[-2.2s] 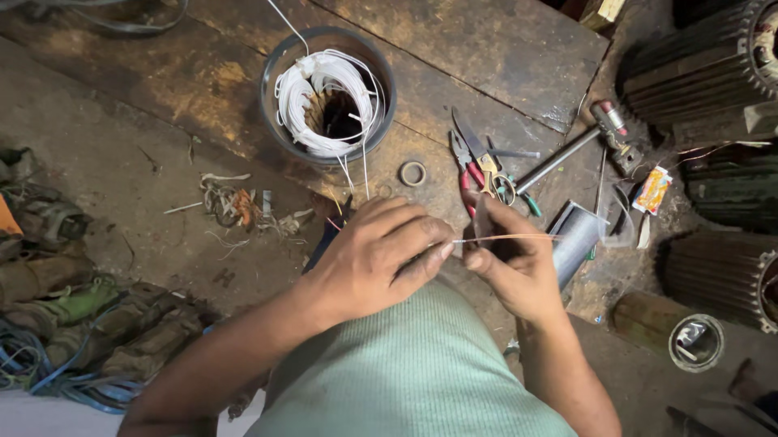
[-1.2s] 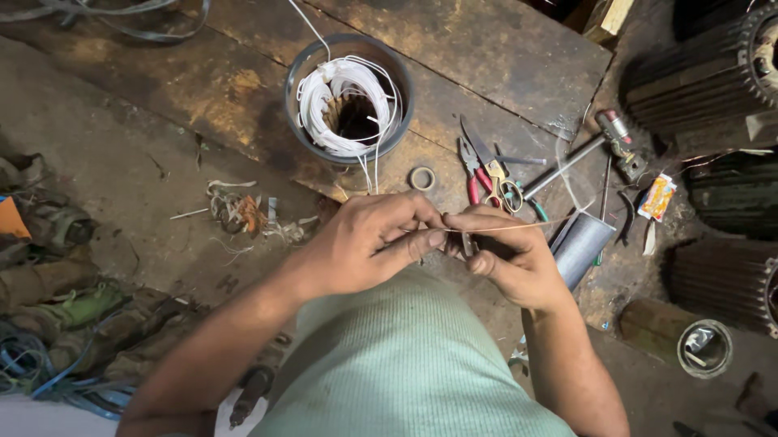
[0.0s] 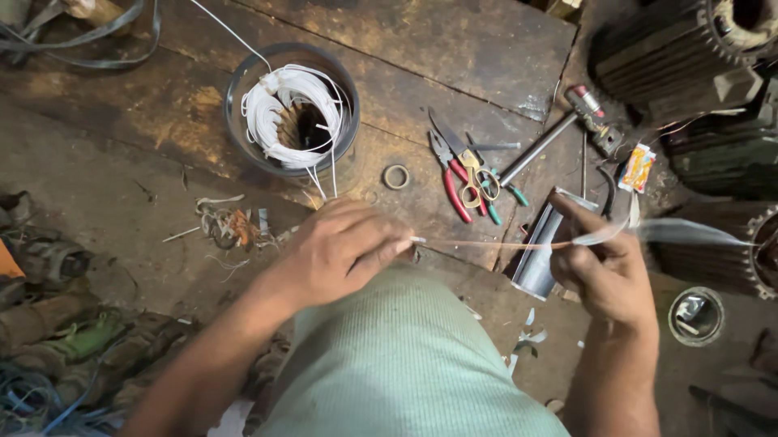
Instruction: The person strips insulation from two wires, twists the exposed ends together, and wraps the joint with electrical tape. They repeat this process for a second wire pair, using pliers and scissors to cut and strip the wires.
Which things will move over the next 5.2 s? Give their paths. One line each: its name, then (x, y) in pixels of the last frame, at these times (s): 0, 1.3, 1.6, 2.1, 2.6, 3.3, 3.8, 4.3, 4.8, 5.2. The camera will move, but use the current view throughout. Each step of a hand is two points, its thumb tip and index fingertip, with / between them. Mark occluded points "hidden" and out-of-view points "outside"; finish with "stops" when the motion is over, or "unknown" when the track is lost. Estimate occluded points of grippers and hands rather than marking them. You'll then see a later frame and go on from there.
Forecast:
white winding lead wire: (334, 176) (355, 171) (355, 171) (407, 204) (397, 232) (395, 238) (396, 237) (391, 229) stops
black cable with coloured cores: hidden (338, 212) (335, 200) (362, 218) (369, 218) (376, 219) (378, 219) (388, 211) (384, 219) (378, 220)
wire end with peeled white insulation: (632, 227) (520, 182) (520, 182) hidden hidden hidden hidden hidden hidden hidden
left hand: (408, 246)/(405, 234) (337, 253)/(349, 249) (353, 248)/(343, 247) (377, 265)/(374, 258) (378, 278)/(376, 268) (382, 281)/(383, 271) (386, 281)/(386, 271) (390, 277)/(388, 268) (384, 286)/(383, 271) (378, 284)/(375, 270)
right hand: (564, 245)/(555, 194) (406, 247)/(380, 232) (436, 244)/(427, 228) (422, 253)/(420, 257) (395, 298)/(394, 302) (403, 304)/(404, 308) (403, 302)/(406, 304) (396, 313)/(400, 305) (406, 335)/(410, 328) (393, 330)/(395, 324)

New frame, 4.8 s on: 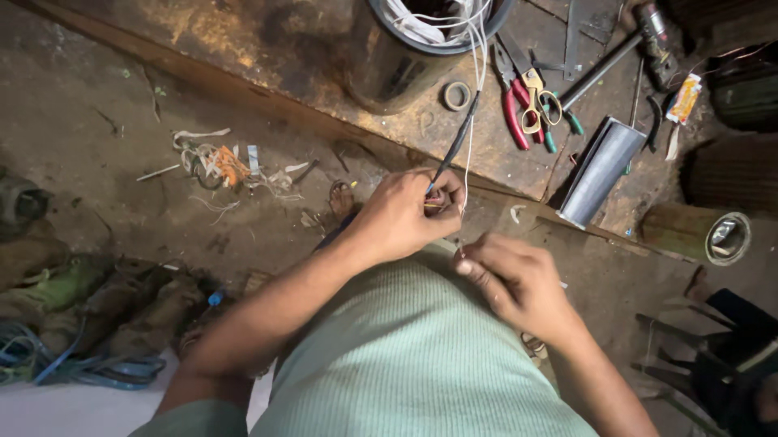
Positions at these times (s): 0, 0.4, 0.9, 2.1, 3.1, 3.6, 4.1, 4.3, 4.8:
white winding lead wire: (468, 164) (460, 160) (456, 157) (455, 147) (457, 151) (452, 154) (455, 153) (449, 151) (437, 144)
black cable with coloured cores: (456, 143) (450, 145) (448, 143) (446, 141) (449, 141) (448, 142) (453, 143) (443, 144) (425, 142)
left hand: (456, 217)/(452, 202) (448, 214)/(443, 200) (437, 216)/(435, 201) (431, 211)/(436, 193) (433, 209)/(435, 191) (436, 208)/(436, 191) (433, 205)/(436, 188) (429, 201)/(432, 184) (437, 186)/(425, 181)
right hand: (473, 267)/(475, 260) (456, 263)/(455, 258) (469, 226)/(480, 223) (450, 215)/(461, 214) (464, 200)/(473, 195) (446, 227)/(441, 223) (451, 234)/(447, 232) (447, 228)/(459, 203) (433, 204)/(434, 206)

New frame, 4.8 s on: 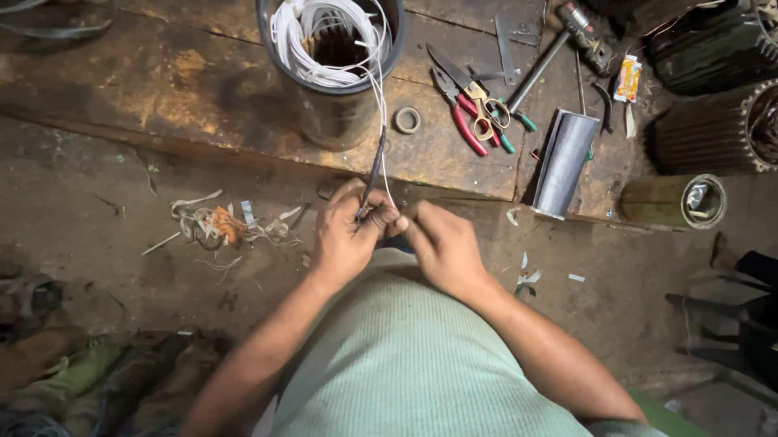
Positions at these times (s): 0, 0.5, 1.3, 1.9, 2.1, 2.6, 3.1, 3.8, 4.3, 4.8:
white winding lead wire: (385, 170) (365, 161) (345, 132) (345, 132) (345, 132) (345, 132) (354, 145) (362, 144) stops
black cable with coloured cores: (374, 170) (355, 161) (345, 162) stops
green-handled long-nose pliers: (502, 118) (499, 112) (493, 168) (351, 250) (365, 243) (366, 212) (370, 250) stops
red-handled pliers: (458, 104) (458, 104) (458, 104) (434, 101) (445, 104) (484, 150) (438, 166) (444, 176) (442, 174) (444, 166)
wire end with peeled white insulation: hidden (408, 221) (389, 150) (389, 150) (389, 150) (389, 150) (389, 150) (417, 189) (417, 187) (418, 181)
left hand: (398, 208)/(387, 205) (387, 190)/(356, 165) (466, 219)/(450, 186) (362, 262)/(358, 266) (376, 247)/(363, 245) (377, 210)/(364, 220) (385, 250)/(370, 255) stops
right hand: (400, 225)/(403, 227) (447, 141)/(472, 115) (508, 183)/(479, 182) (419, 104)/(433, 95) (443, 93)/(444, 91) (490, 169)/(479, 151) (464, 166)/(455, 144) (475, 178)/(476, 160) (473, 172)/(471, 156) (477, 162)/(477, 145)

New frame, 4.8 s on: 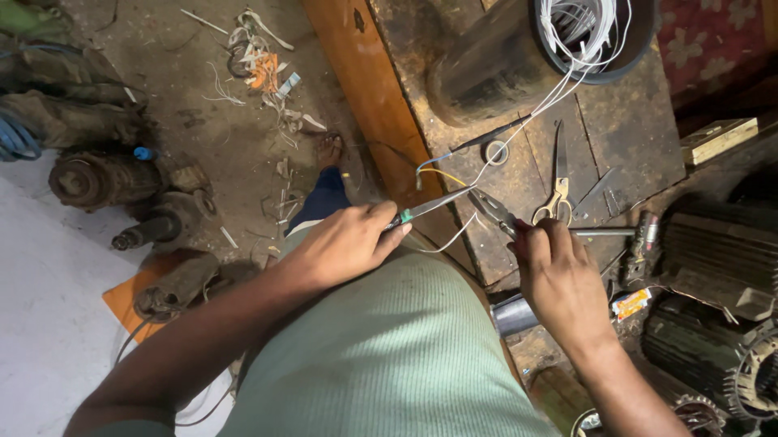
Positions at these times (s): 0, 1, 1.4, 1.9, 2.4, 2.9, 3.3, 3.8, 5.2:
white winding lead wire: (503, 146) (509, 152) (510, 153) (514, 149) (522, 152) (517, 155) (516, 158) (508, 154) (522, 156)
red-handled pliers: (511, 226) (498, 256) (499, 254) (501, 254) (502, 261) (500, 268) (503, 263) (503, 258) (510, 269)
wire end with peeled white insulation: (475, 215) (498, 219) (491, 221) (500, 212) (474, 229) (501, 230) (480, 234) (478, 229) hidden
right hand: (522, 251)/(536, 241) (501, 294)/(493, 255) (507, 279)/(508, 262) (492, 304)/(496, 250) (483, 293)/(506, 241) (483, 287)/(486, 264) (488, 281)/(514, 274) (491, 275)/(510, 262) (491, 301)/(495, 257)

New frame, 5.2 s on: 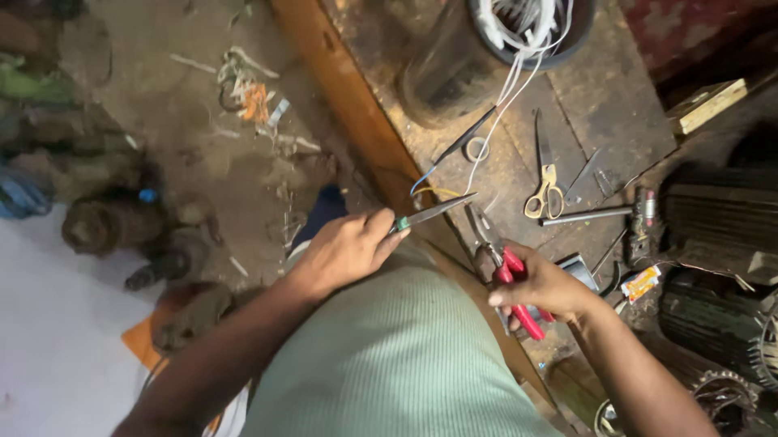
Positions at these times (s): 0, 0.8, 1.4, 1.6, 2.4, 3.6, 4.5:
white winding lead wire: (484, 148) (482, 151) (471, 133) (471, 133) (479, 144) (506, 175) (508, 176)
black cable with coloured cores: (457, 143) (457, 143) (457, 143) (457, 143) (478, 144) (504, 175) (502, 179)
green-handled long-nose pliers: (405, 223) (405, 227) (400, 222) (394, 226) (508, 296) (464, 339) (471, 272)
red-handled pliers: (501, 261) (498, 245) (501, 285) (521, 228) (567, 186) stops
wire end with peeled white insulation: hidden hidden (474, 194) (474, 194) (514, 209) (538, 238) (534, 239)
left hand: (405, 235)/(383, 228) (402, 239)/(382, 232) (395, 238)/(380, 226) (391, 239)/(373, 228) (448, 192)/(446, 154) (473, 241)/(474, 234) (475, 240)/(474, 233)
right hand: (490, 296)/(490, 251) (486, 278)/(486, 248) (486, 289)/(490, 276) (511, 223)/(523, 210) (524, 284)/(531, 269) (441, 339)/(465, 316) (458, 260)/(476, 248)

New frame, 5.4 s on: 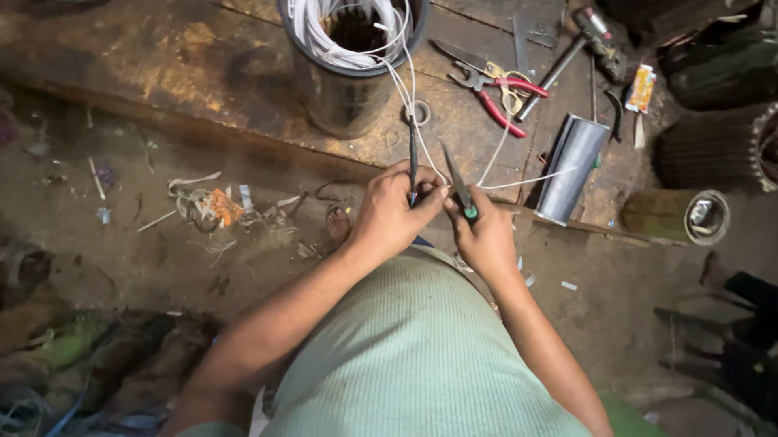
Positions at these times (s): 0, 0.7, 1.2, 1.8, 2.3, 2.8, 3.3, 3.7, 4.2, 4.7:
white winding lead wire: (422, 143) (408, 140) (394, 132) (388, 135) (390, 136) (380, 151) (410, 102) (407, 95) (412, 87) (410, 96)
black cable with coloured cores: (413, 158) (402, 153) (381, 152) (380, 148) (381, 149) (358, 162) (352, 172) (357, 157) (340, 170) (351, 158)
green-handled long-nose pliers: (468, 206) (474, 203) (459, 178) (444, 174) (446, 160) (495, 88) (516, 114) stops
wire end with peeled white insulation: (480, 186) (470, 164) (455, 167) (450, 142) (438, 114) (506, 53) stops
left hand: (444, 193)/(437, 185) (434, 180)/(426, 175) (413, 172)/(406, 169) (406, 165)/(397, 159) (408, 167)/(400, 164) (363, 184)/(347, 169) (387, 211)/(371, 180) (397, 198)/(387, 186) (373, 214)/(364, 186) (378, 212)/(375, 203)
right hand: (446, 201)/(456, 195) (449, 213)/(450, 208) (452, 170)/(457, 153) (424, 185)/(406, 168) (429, 159)/(427, 125) (472, 88)/(473, 56) (433, 153)/(397, 152) (436, 161)/(408, 156) (441, 153)/(422, 140) (381, 119)/(390, 102)

